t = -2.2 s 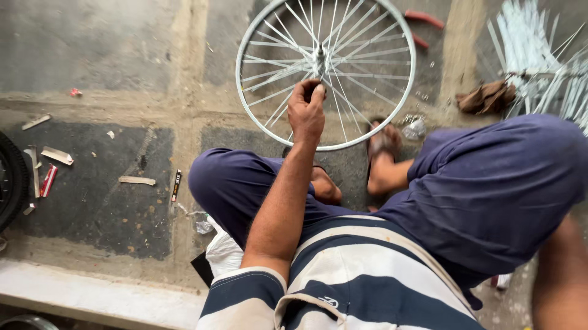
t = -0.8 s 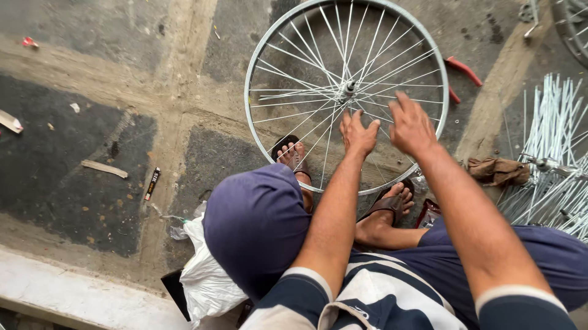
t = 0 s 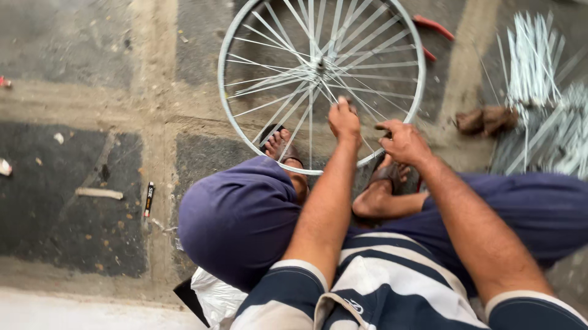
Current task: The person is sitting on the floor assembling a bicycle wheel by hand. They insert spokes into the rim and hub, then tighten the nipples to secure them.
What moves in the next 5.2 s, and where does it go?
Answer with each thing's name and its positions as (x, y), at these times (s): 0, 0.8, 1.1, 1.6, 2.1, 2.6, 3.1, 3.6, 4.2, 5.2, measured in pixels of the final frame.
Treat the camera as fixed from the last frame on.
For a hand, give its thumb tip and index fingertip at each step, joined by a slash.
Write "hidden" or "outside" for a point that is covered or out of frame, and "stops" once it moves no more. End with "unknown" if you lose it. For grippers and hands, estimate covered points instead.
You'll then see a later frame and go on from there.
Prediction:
silver spoked bicycle wheel: (322, 72) (330, 68) (319, 65) (313, 60) (311, 63) (313, 61) (311, 61) (310, 59) (310, 62) (308, 77)
small metal spoke nipple: hidden hidden hidden hidden hidden (419, 133) (421, 127) (424, 125) (410, 129) (393, 126)
left hand: (343, 97)/(352, 100) (366, 133)/(355, 135) (362, 134)/(352, 131) (356, 116)/(352, 116) (356, 112)/(352, 110) (360, 110)/(355, 108) (359, 110)/(355, 109) (359, 110)/(354, 109) (361, 107)/(357, 107) (366, 105)/(361, 115)
right hand: (381, 139)/(376, 125) (374, 166)/(371, 138) (388, 150)/(390, 138) (428, 150)/(433, 147) (435, 143)/(436, 139) (423, 132)/(424, 128) (424, 128)/(424, 124) (428, 126)/(428, 124) (412, 129)/(412, 125) (398, 121)/(398, 119)

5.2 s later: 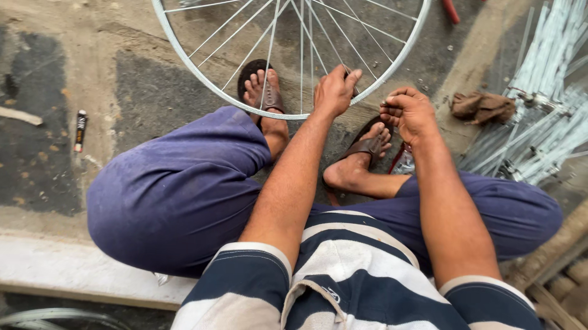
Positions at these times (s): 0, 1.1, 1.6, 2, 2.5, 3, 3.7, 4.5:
silver spoked bicycle wheel: (294, 14) (301, 13) outside outside outside outside outside outside
left hand: (360, 70)/(350, 80) (373, 77)/(361, 79) (372, 77)/(359, 81) (372, 81)/(357, 82) (364, 63)/(370, 52) (378, 55)/(373, 50) (387, 53)/(383, 43) (385, 53)/(380, 43)
right hand: (390, 98)/(391, 96) (374, 98)/(388, 94) (373, 96)/(385, 94) (374, 96)/(381, 90) (375, 69)/(378, 58) (384, 60)/(386, 49) stops

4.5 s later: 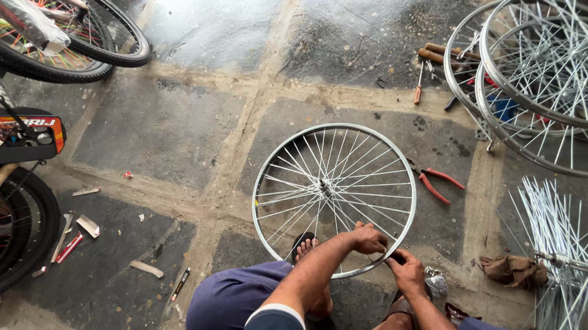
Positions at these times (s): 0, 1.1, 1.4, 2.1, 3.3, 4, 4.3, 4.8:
silver spoked bicycle wheel: (332, 197) (333, 201) (337, 200) (339, 214) stops
left hand: (386, 254)/(385, 251) (385, 258)/(385, 255) (384, 265)/(384, 263) (383, 270)/(386, 267) (382, 275)/(386, 264) (379, 275)/(382, 270) (381, 275)/(385, 269) (386, 274)/(388, 269)
right hand: (388, 260)/(391, 253) (390, 261)/(393, 257) (392, 270)/(395, 264) (392, 279)/(393, 274) (389, 279)/(390, 274) (383, 282)/(385, 278) (406, 283)/(408, 277) (407, 283)/(406, 281)

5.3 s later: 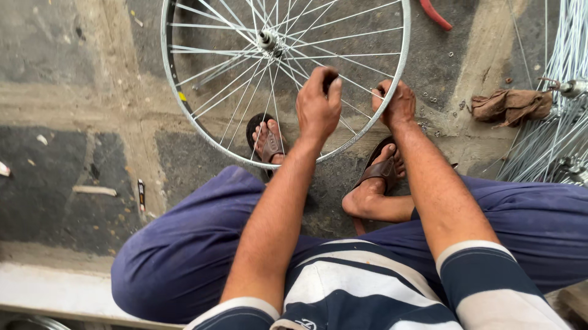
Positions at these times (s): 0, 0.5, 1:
left hand: (338, 82)/(335, 78) (332, 106)/(328, 102) (318, 98)/(316, 95)

